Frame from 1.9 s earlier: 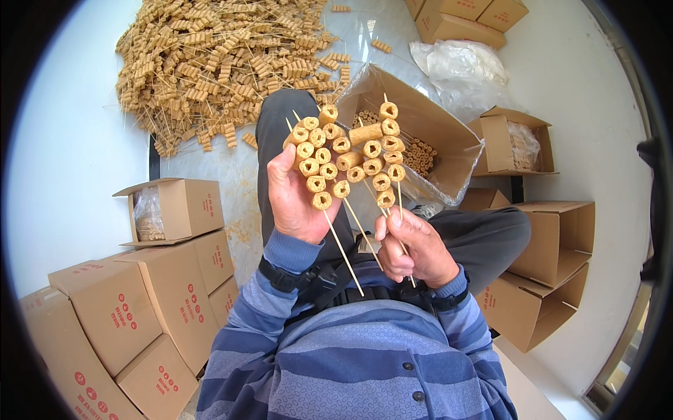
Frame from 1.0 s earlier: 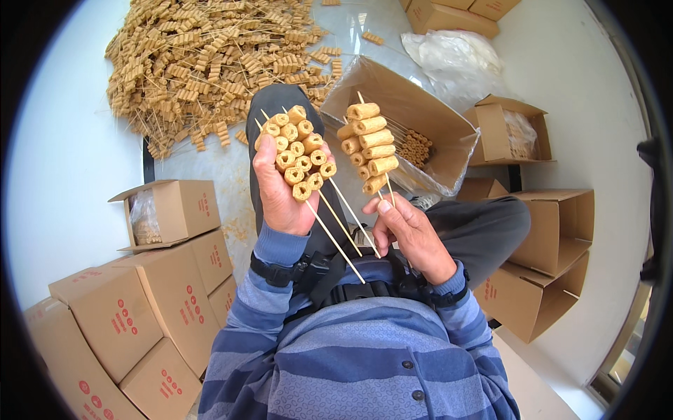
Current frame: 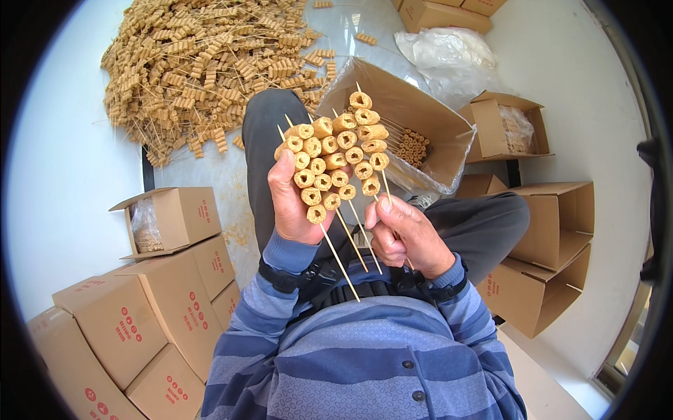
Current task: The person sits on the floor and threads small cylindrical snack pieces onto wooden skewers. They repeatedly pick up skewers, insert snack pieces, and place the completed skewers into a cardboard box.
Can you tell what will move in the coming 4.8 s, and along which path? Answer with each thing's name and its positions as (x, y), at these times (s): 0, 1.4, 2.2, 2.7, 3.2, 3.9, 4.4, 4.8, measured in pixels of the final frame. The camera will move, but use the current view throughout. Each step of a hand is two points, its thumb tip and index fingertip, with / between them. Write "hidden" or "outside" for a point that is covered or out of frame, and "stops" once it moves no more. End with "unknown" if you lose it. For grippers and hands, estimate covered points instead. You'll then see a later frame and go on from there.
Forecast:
bunch of snack skewers: (316, 166) (329, 177) (319, 173) (335, 181) (297, 160) (309, 165) (325, 139) (430, 102)
skewer of snack rolls: (354, 155) (353, 173) (341, 163) (334, 153) (325, 142) (330, 151) (345, 128) hidden
skewer of snack rolls: (371, 132) (365, 59) (318, 78) (306, 101) (369, 113) (345, 146) (359, 123) hidden
left hand: (274, 149)/(315, 127) (294, 156)/(345, 142) (298, 160)/(342, 140) (342, 188)/(350, 144) (251, 151)/(315, 119) (258, 159)/(319, 118) (282, 125)/(332, 95) (435, 124)/(435, 72)
right hand: (388, 198)/(371, 224) (385, 138)/(365, 160) (357, 161)/(342, 145) (360, 167)/(360, 137) (390, 178)/(380, 174) (368, 208)/(358, 202) (395, 199)/(410, 153) (487, 171)/(482, 153)

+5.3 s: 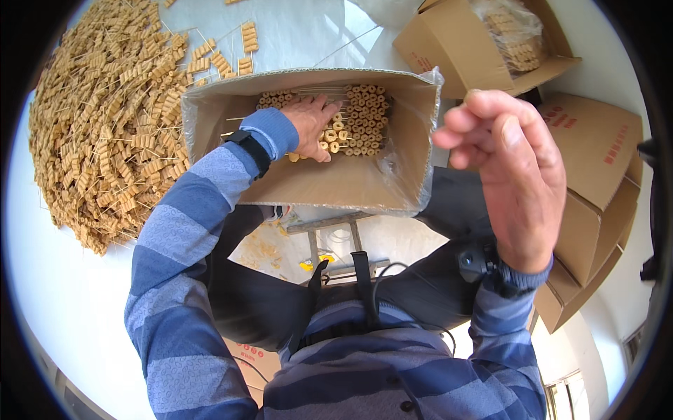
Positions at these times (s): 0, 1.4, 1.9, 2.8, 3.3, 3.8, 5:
bunch of snack skewers: (329, 132) (338, 143) (332, 143) (323, 148) (326, 147) (333, 147) (305, 169)
left hand: (323, 158)/(337, 102) (327, 157)/(339, 117) (328, 147)/(334, 120) (301, 156)/(325, 121) (306, 151)/(327, 120) (312, 156)/(328, 123) (305, 142)/(298, 102)
right hand: (531, 122)/(480, 97) (499, 109)/(462, 99) (478, 96)/(444, 91) (448, 83)/(422, 76) (442, 84)/(416, 77) (446, 87)/(421, 80) (412, 90)/(397, 85)

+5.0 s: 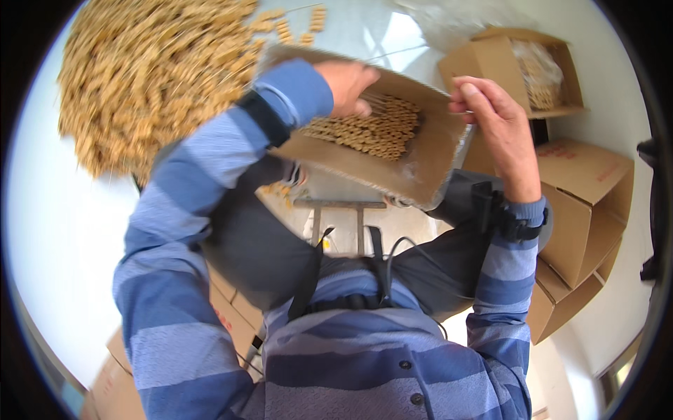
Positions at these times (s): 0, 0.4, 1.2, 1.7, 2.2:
small bunch of snack skewers: hidden (234, 217) (295, 172) (247, 183) (190, 195)
left hand: (362, 110)/(363, 79) (168, 201)/(163, 191) (294, 183)/(268, 171) (245, 204)/(232, 194) (178, 227)/(155, 211)
right hand: (469, 87)/(456, 84) (467, 142)/(451, 126) (366, 156)/(358, 146) (216, 226)/(196, 215) (171, 184)/(167, 178)

